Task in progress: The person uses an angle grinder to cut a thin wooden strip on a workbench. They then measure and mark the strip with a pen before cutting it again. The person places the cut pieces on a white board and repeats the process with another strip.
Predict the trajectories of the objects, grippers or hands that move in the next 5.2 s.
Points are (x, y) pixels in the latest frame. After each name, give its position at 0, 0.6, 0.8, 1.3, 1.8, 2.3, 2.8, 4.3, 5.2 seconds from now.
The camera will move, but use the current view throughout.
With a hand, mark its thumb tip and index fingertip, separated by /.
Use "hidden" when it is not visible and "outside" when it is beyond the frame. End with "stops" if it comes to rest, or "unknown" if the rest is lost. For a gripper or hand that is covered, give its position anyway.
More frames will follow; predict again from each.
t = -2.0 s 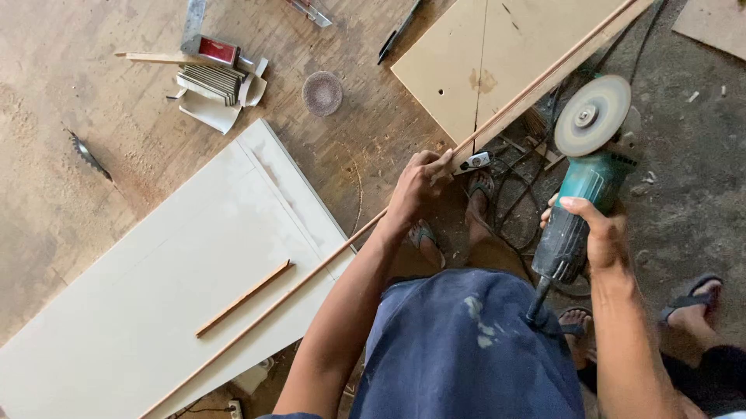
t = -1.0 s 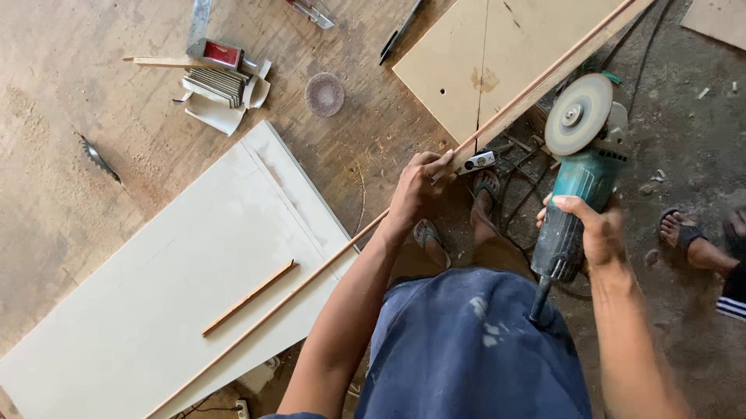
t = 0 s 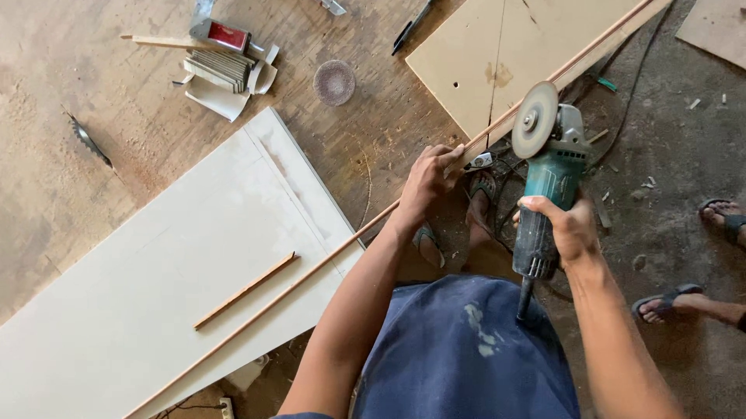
teal angle grinder: (550, 183) (525, 186) (524, 185) (538, 185) (547, 185) (545, 183) (526, 185) (515, 186) (513, 185)
long thin wooden strip: (396, 204) (383, 213) (383, 214) (400, 200) (397, 204) (393, 206) (373, 221) (358, 234) (359, 233)
left hand: (460, 176)/(465, 152) (459, 174)/(464, 152) (459, 173)/(465, 152) (462, 175)/(467, 147) (462, 173)/(468, 147) (461, 174)/(467, 147) (461, 172)/(465, 157) (456, 173)/(457, 167) (455, 172)/(460, 162)
right hand: (501, 201)/(526, 189) (484, 208)/(508, 197) (484, 207)/(510, 192) (488, 201)/(517, 190) (504, 210)/(527, 189) (502, 210)/(521, 195) (485, 206)/(513, 191) (474, 209)/(499, 200) (472, 207)/(499, 195)

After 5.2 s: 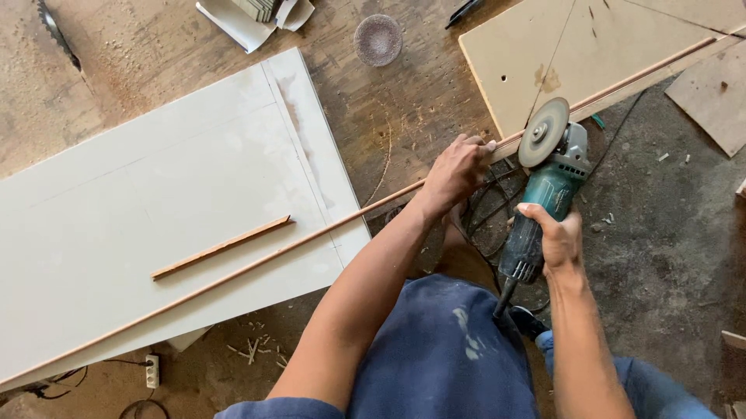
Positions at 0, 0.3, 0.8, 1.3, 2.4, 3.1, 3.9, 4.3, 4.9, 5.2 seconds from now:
teal angle grinder: (548, 192) (548, 191) (550, 189) (551, 188) (550, 188) (549, 187) (550, 187) (547, 189) (589, 173) (584, 167)
long thin wooden strip: (367, 208) (368, 208) (368, 209) (367, 209) (365, 210) (365, 209) (364, 211) (362, 211) (280, 235) (389, 194)
left hand: (483, 167)/(490, 158) (485, 167)/(490, 160) (484, 169)/(488, 164) (486, 170)/(489, 163) (487, 167)/(492, 157) (487, 168)/(489, 162) (486, 166)/(488, 162) (486, 168)/(487, 163) (459, 143)/(462, 118) (579, 238)/(539, 222)
right hand: (503, 205)/(527, 199) (502, 206)/(527, 203) (504, 202)/(527, 201) (503, 201)/(531, 195) (497, 201)/(527, 198) (501, 201)/(528, 198) (501, 200)/(528, 197) (501, 201)/(530, 200) (560, 188)/(551, 186) (550, 181)/(540, 181)

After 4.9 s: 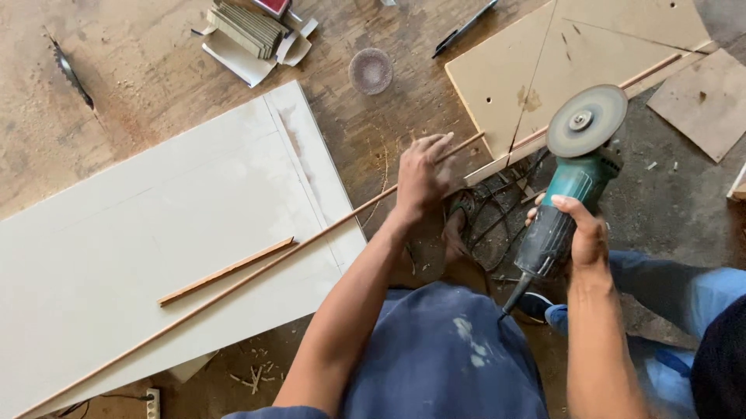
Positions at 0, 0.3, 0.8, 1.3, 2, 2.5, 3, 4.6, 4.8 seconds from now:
teal angle grinder: (574, 184) (568, 179) (586, 198) (704, 134) outside outside outside hidden hidden
long thin wooden strip: (286, 255) (291, 234) stops
short thin wooden strip: (624, 85) (624, 85) (624, 85) (624, 85) (703, 58) (675, 66) (672, 67) (444, 228) (338, 292)
left hand: (451, 161)/(452, 138) (566, 244)/(530, 232) (572, 282)/(547, 269) (703, 236)/(662, 220) (606, 115)/(592, 112) (575, 121)/(573, 119) (571, 120)/(570, 120) (422, 233)/(424, 220) (332, 289)/(322, 279)
right hand: (548, 199)/(540, 198) (538, 193)/(529, 193) (608, 180)/(559, 187) (696, 144)/(639, 154) outside outside outside (469, 203)/(459, 198) (395, 254)/(382, 249)

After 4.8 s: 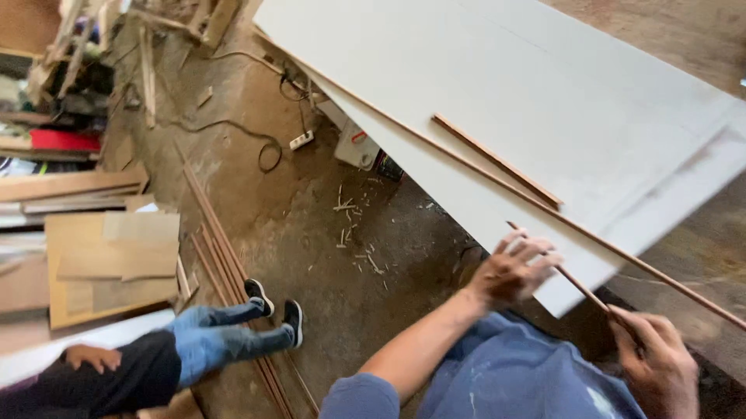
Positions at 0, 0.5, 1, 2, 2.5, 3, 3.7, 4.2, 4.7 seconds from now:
short thin wooden strip: (577, 285) (475, 182) (478, 184) (496, 194) (497, 194) (501, 199) stops
left hand: (555, 272)/(561, 257) (460, 203)/(471, 169) (455, 206)/(462, 171) (463, 209)/(473, 174) (463, 209)/(473, 172) (464, 213)/(471, 173) (463, 211)/(471, 173) stops
right hand: (617, 325)/(615, 308) (499, 213)/(498, 202) (506, 208)/(504, 202) (511, 211)/(508, 201) (511, 207)/(506, 198) (510, 210)/(507, 200) (514, 216)/(508, 200) (510, 208)/(504, 198) (507, 204)/(508, 198)

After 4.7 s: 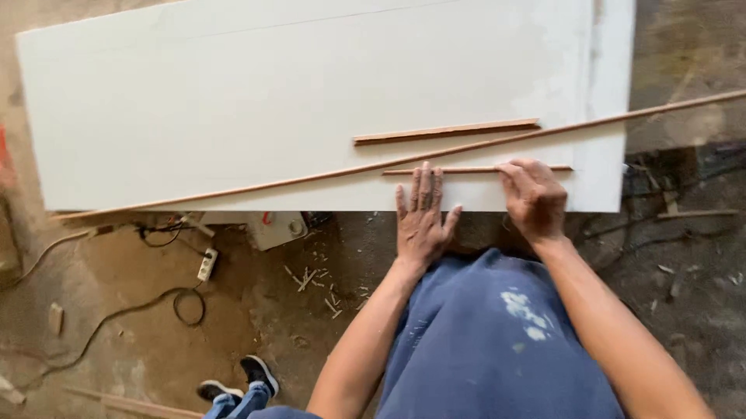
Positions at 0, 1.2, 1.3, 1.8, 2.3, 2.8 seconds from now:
long thin wooden strip: (408, 159) (467, 152) (487, 149) (569, 139) (711, 126) (691, 132)
short thin wooden strip: (478, 170) (441, 53) stops
left hand: (462, 208)/(439, 171) (463, 156)/(458, 152) (465, 156)/(462, 154) (541, 154)/(532, 132) outside outside
right hand: (500, 171)/(498, 166) (673, 127)/(681, 104) (713, 123)/(720, 97) outside outside outside

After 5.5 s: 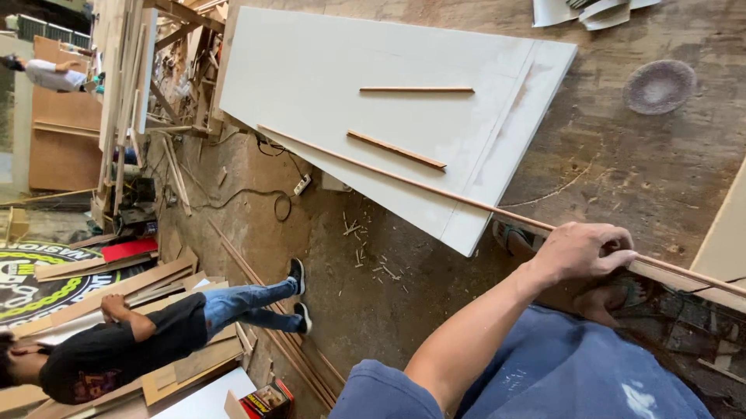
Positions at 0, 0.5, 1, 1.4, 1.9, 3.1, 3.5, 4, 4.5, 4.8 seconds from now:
long thin wooden strip: (495, 211) (492, 208) (546, 224) (598, 242) (608, 242) (617, 245) (599, 236) (594, 240) (593, 244) (597, 246)
left hand: (635, 258)/(629, 252) (636, 254)/(632, 250) (637, 257)/(637, 253) (651, 261)/(651, 259) (665, 263)/(658, 260) (679, 267)/(658, 263) (688, 264)/(670, 262) (678, 265)/(666, 260) (664, 265)/(655, 258) (667, 265)/(656, 260)

